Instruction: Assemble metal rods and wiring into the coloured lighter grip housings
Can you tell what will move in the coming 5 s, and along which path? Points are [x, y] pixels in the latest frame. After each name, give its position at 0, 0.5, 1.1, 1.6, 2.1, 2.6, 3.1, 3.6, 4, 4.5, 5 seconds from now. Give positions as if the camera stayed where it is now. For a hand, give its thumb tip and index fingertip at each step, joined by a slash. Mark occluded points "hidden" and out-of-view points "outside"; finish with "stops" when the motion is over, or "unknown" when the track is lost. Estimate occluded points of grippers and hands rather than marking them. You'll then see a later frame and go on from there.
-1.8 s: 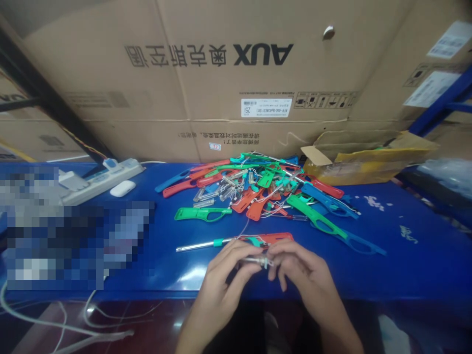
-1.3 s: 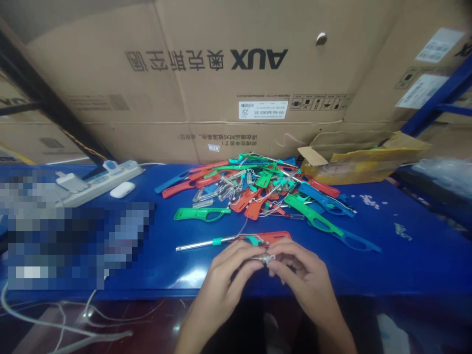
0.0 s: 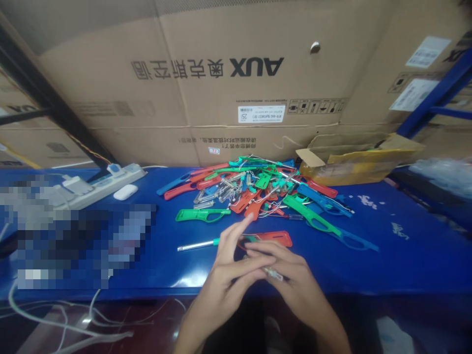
small clear lighter fuel tank: [273, 273] [265, 250] [283, 223] [280, 234] [284, 245] [279, 249] [278, 246] [276, 246] [275, 247] [273, 246] [270, 248]
red lighter housing with metal rod: [251, 238] [251, 238] [251, 238] [254, 246] [257, 253] [257, 254] [258, 254] [257, 255] stops
left hand: [259, 269]/[276, 259] [262, 269]/[268, 232] [244, 217]/[241, 220] [250, 236]/[251, 238] [253, 245]/[261, 244] [253, 247]/[260, 249] stops
right hand: [257, 271]/[243, 255] [261, 259]/[250, 242] [282, 233]/[276, 229] [280, 242]/[271, 228] [283, 248]/[281, 244] [276, 255]/[272, 248] [276, 252]/[271, 246] [276, 252]/[270, 244] [275, 252]/[269, 246] [275, 250]/[267, 246] [275, 250]/[265, 247]

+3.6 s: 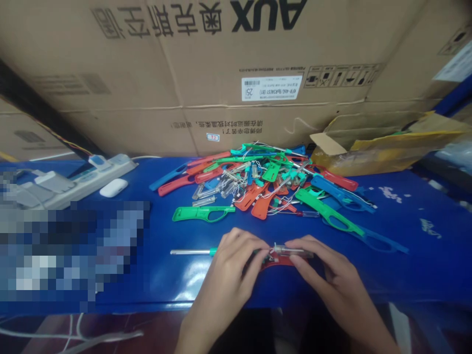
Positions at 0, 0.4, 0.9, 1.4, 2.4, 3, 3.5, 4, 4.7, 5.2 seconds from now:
small clear lighter fuel tank: [291, 251] [291, 251] [288, 250] [285, 253] [286, 252] [286, 253] [286, 255] [281, 254] [282, 253] [284, 249]
red lighter housing with metal rod: [270, 261] [269, 261] [268, 262] [267, 263] [265, 264] [266, 265] [269, 264] [266, 257] [250, 255] [249, 254]
left hand: [266, 251]/[274, 255] [266, 251]/[273, 255] [267, 252]/[273, 257] [266, 250]/[273, 256] [267, 250]/[271, 247] [264, 249]/[268, 254] [264, 250]/[268, 254] [260, 252]/[268, 259] [224, 247]/[232, 243] [221, 250]/[233, 245]
right hand: [292, 258]/[284, 248] [291, 257]/[283, 250] [291, 255]/[280, 249] [291, 256]/[278, 250] [290, 258]/[279, 252] [291, 259]/[280, 253] [291, 260]/[277, 252] [287, 261]/[272, 249] [283, 259]/[273, 251] [284, 256]/[277, 247]

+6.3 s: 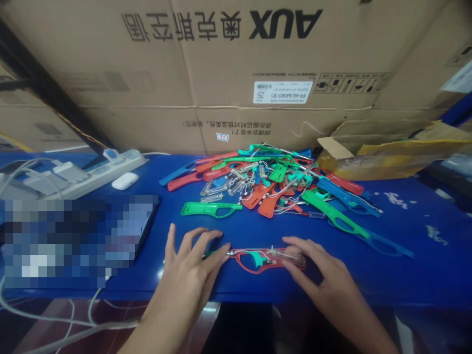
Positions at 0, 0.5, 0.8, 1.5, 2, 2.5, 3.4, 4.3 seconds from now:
small clear lighter fuel tank: [288, 256] [289, 251] [284, 253] [300, 251] [298, 249] [296, 251] [292, 252] [297, 251]
red lighter housing with metal rod: [249, 260] [253, 259] [253, 260] [266, 259] stops
left hand: [220, 256]/[232, 248] [226, 257]/[236, 253] [229, 257]/[235, 259] [241, 254]/[253, 248] [240, 255]/[254, 249] [240, 254]/[254, 248] [241, 255]/[253, 247] [239, 261]/[260, 250]
right hand: [286, 261]/[282, 241] [288, 261]/[280, 246] [284, 265]/[273, 251] [298, 256]/[286, 248] [308, 252]/[289, 245] [305, 258]/[287, 248] [310, 267]/[289, 246] [298, 271]/[286, 245]

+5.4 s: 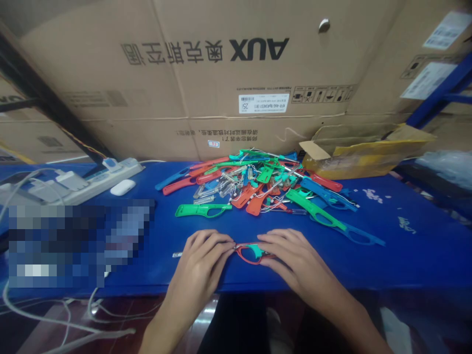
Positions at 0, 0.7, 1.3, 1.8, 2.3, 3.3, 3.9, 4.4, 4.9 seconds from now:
red lighter housing cover half: [256, 203] [256, 203] [256, 203] [254, 201] [309, 215] [267, 237] [266, 238] [266, 243] [268, 243]
left hand: [229, 251]/[238, 249] [230, 249]/[237, 248] [231, 252]/[236, 254] [231, 250]/[237, 253] [232, 252]/[236, 252] [231, 251]/[235, 245] [231, 250]/[232, 236] [231, 254]/[239, 240] [231, 252]/[240, 240]
right hand: [264, 261]/[255, 247] [263, 257]/[258, 245] [300, 210]/[302, 194] [256, 203]/[254, 208] [328, 212]/[344, 211] [287, 245]/[281, 232] [288, 245]/[285, 239] [286, 247]/[282, 238] [284, 247]/[278, 237]

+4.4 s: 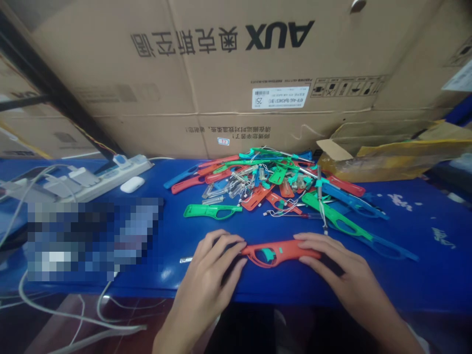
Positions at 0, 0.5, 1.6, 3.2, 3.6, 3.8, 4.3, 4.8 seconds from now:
red lighter housing with metal rod: [260, 257] [262, 256] [262, 257] [249, 252] [252, 246] [247, 241] [241, 284] [259, 321]
red lighter housing cover half: [281, 252] [283, 252] [282, 251] [266, 250] [270, 254] [263, 254] [260, 306] outside
left hand: [242, 260]/[251, 246] [242, 259]/[252, 246] [242, 258]/[251, 248] [235, 251]/[244, 249] [221, 249]/[206, 224] [204, 242]/[204, 220] [217, 258]/[235, 257] [255, 284]/[277, 304]
right hand: [302, 257]/[297, 246] [300, 257]/[293, 244] [300, 259]/[291, 247] [285, 249]/[274, 242] [284, 267]/[279, 251] [276, 271]/[263, 256] unknown

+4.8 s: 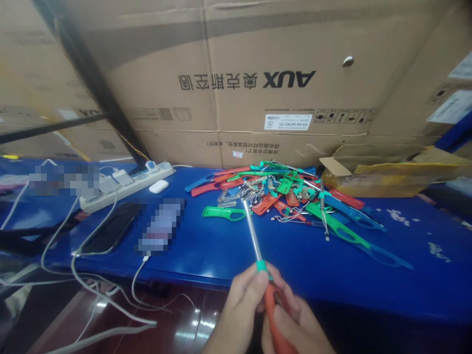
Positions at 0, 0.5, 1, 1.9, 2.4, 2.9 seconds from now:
red lighter housing with metal rod: [269, 294] [267, 291] [276, 298] [275, 339] [276, 313] [314, 259]
red lighter housing cover half: [274, 321] [277, 307] [287, 316] outside [300, 340] [336, 279]
left hand: [267, 264]/[283, 284] [262, 266]/[281, 274] [271, 279]/[288, 291] [260, 306]/[299, 329] [260, 291]/[290, 311] [320, 238]/[335, 237]

